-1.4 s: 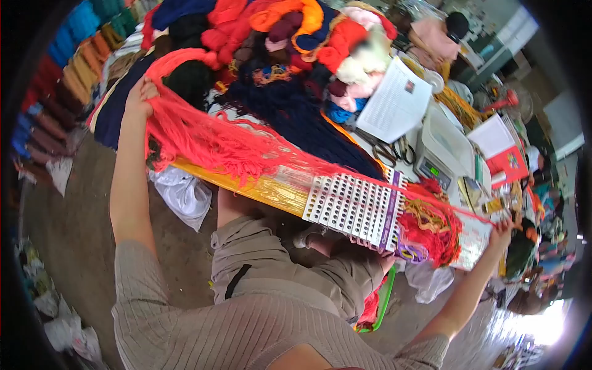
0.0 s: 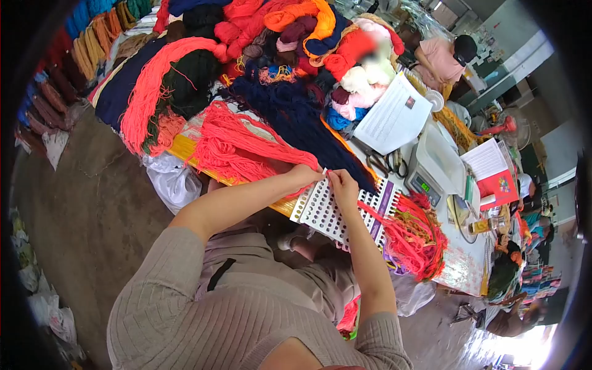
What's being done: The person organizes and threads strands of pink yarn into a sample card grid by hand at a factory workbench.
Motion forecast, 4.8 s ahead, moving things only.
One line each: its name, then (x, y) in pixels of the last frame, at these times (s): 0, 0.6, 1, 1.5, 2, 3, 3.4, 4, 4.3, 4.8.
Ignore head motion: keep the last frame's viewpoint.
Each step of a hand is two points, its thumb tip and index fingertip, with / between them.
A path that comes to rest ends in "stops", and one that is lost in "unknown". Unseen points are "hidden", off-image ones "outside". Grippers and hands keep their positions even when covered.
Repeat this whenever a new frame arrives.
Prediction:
large coral pink yarn bundle: (245, 148) (246, 151) (243, 148) (248, 147) (250, 141) (255, 148) (259, 148) (220, 110) (237, 131) (259, 150)
thin bunch of pink yarn strands: (372, 212) (376, 214) (370, 211) (362, 206) (313, 153) (320, 172) (323, 171) (275, 131) (301, 157) hidden
left hand: (325, 176)/(324, 178) (322, 173)/(320, 179) (314, 167)/(312, 175) (317, 156)/(324, 152) (299, 125)/(304, 133) (312, 162)/(318, 140) (317, 166)/(324, 145) (234, 51)/(233, 55) (298, 125)/(304, 134) (322, 154)/(337, 165)
right hand: (332, 173)/(332, 175) (328, 175)/(330, 175) (327, 177)/(333, 173) (332, 174)/(336, 170) (324, 177)/(327, 173) (320, 179)/(331, 169) (322, 178)/(333, 170) (319, 179)/(329, 171) (330, 168)/(330, 166) (337, 177)/(330, 180)

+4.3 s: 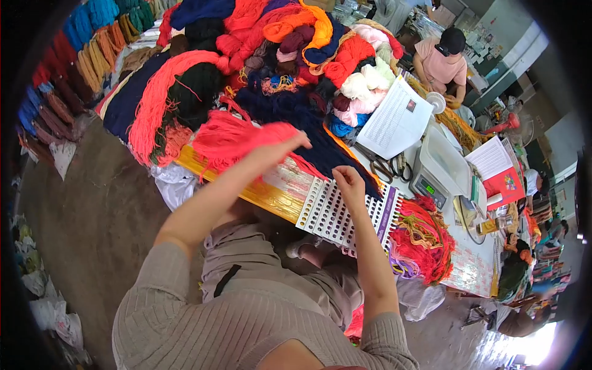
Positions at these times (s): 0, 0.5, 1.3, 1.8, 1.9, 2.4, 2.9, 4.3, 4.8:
large coral pink yarn bundle: (240, 141) (262, 158) stops
left hand: (299, 133)/(306, 142) (323, 160)/(339, 171) (319, 156)/(334, 165) (321, 157)/(336, 167) (321, 158)/(336, 168) (321, 158)/(336, 169) (318, 155)/(336, 163) (320, 160)/(334, 179) (331, 170)/(345, 182)
right hand: (333, 174)/(333, 172) (338, 183)/(332, 185) (349, 190)/(339, 196) (351, 190)/(342, 195) (351, 190)/(342, 194) (350, 191)/(342, 193) (341, 193)/(331, 196) (340, 199)/(329, 207) (326, 190)/(323, 192)

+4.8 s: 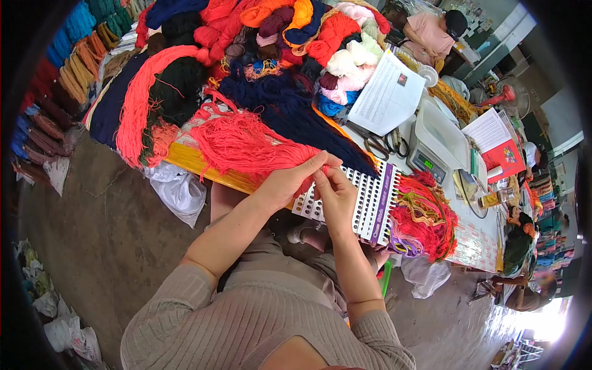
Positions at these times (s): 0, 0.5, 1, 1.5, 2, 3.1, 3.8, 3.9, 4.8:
thin bunch of pink yarn strands: hidden (329, 168) (326, 169) (328, 169) (360, 162) (381, 194) (379, 191) (383, 192) (322, 153)
left hand: (320, 152)/(337, 163) (307, 140)/(322, 152) (299, 131)/(316, 142) (293, 129)/(308, 141) (203, 82)/(198, 97) (314, 149)/(321, 159) (328, 166)/(328, 170) (327, 166)/(327, 172) (313, 129)/(321, 129)
right hand: (317, 173)/(315, 175) (333, 170)/(323, 175) (333, 173)/(323, 184) (336, 174)/(326, 186) (471, 179)/(464, 178) (342, 165)/(343, 163) (334, 168)/(335, 165) (333, 167)/(334, 165) (335, 167)/(341, 162)

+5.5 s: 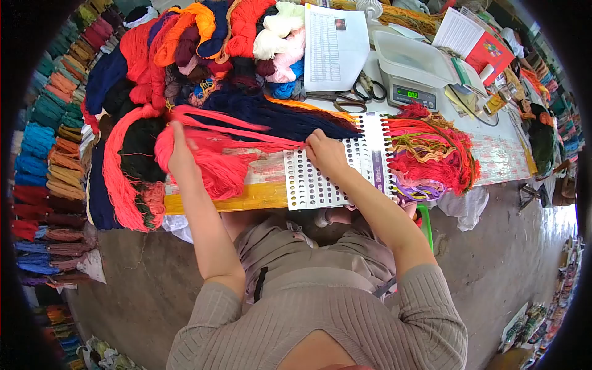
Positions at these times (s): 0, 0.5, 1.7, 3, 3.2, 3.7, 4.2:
large coral pink yarn bundle: (205, 157) (227, 162) (203, 158) (211, 182) (209, 185) (217, 184) (218, 180)
thin bunch of pink yarn strands: (254, 135) (293, 146) (248, 132) (230, 146) (256, 153) (221, 147) (221, 147)
left hand: (180, 124)/(189, 122) (280, 143)/(267, 115) (192, 113)/(190, 112) (245, 157)/(275, 150) (225, 162)/(244, 174) (261, 154)/(287, 147) (265, 153)/(292, 150)
right hand: (309, 147)/(313, 144) (306, 151)/(314, 143) (303, 154)/(312, 143) (305, 153)/(302, 157) (330, 130)/(323, 133) (286, 173)/(283, 171) (302, 168)/(298, 175)

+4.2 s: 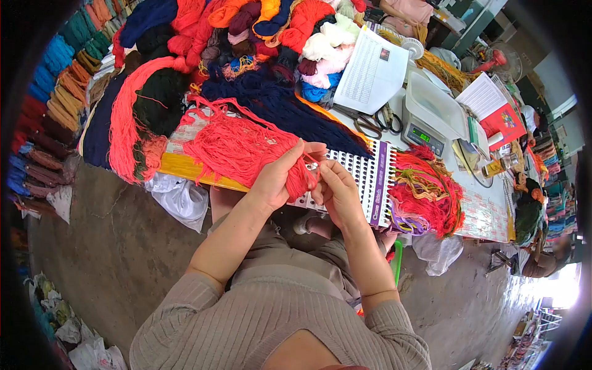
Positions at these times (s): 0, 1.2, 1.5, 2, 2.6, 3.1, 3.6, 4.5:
left hand: (297, 141)/(321, 147) (294, 145)/(316, 152) (293, 144)/(315, 153) (297, 146)/(319, 150) (292, 141)/(314, 146) (287, 140)/(311, 148) (286, 142)/(323, 162) (296, 145)/(321, 153)
right hand: (326, 165)/(319, 170) (330, 174)/(323, 178) (329, 176)/(322, 180) (326, 174)/(319, 180) (334, 177)/(326, 188) (321, 184)/(309, 194) (356, 166)/(342, 169) (334, 174)/(325, 180)

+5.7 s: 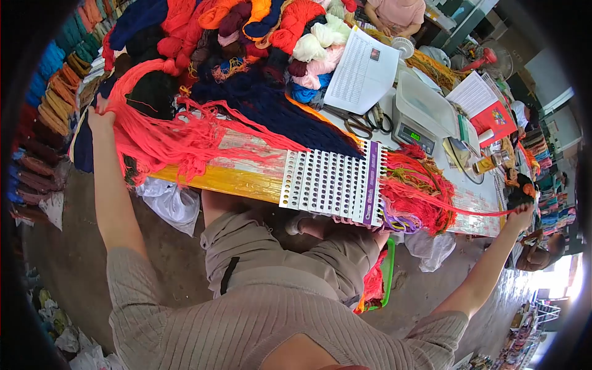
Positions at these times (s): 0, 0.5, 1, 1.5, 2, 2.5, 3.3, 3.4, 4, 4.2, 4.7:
large coral pink yarn bundle: (162, 139) (231, 151) (232, 150) (233, 147) (235, 143) (240, 141) (240, 138) (242, 139) (237, 137) (208, 121) (235, 141)
thin bunch of pink yarn strands: (444, 205) (375, 178) (372, 175) (371, 175) (365, 173) (313, 143) (308, 146) (312, 148) (304, 137) (262, 114) (231, 91)
left hand: (94, 101)/(102, 94) (298, 141)/(308, 151) (317, 152)/(317, 157) (304, 145)/(306, 155) (303, 129)/(311, 125) (288, 120)/(295, 124) (296, 139)/(290, 111) (300, 144)/(295, 115) (284, 111)/(281, 102) (213, 67)/(213, 64) (303, 129)/(317, 136)
right hand: (529, 197)/(526, 196) (328, 154)/(328, 153) (325, 152)/(326, 153) (323, 155)/(327, 151) (325, 153)/(330, 147) (321, 155)/(324, 151) (317, 158)/(328, 152) (317, 158)/(328, 152) (318, 158)/(329, 152) (317, 159)/(327, 154) (310, 153)/(311, 150)

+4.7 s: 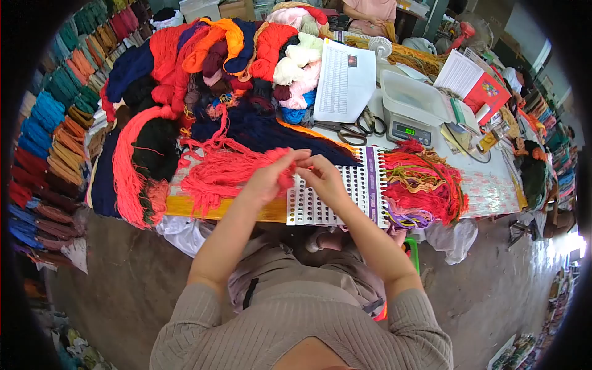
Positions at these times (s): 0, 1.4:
right hand: (302, 170)/(303, 167) (328, 180)/(320, 191)

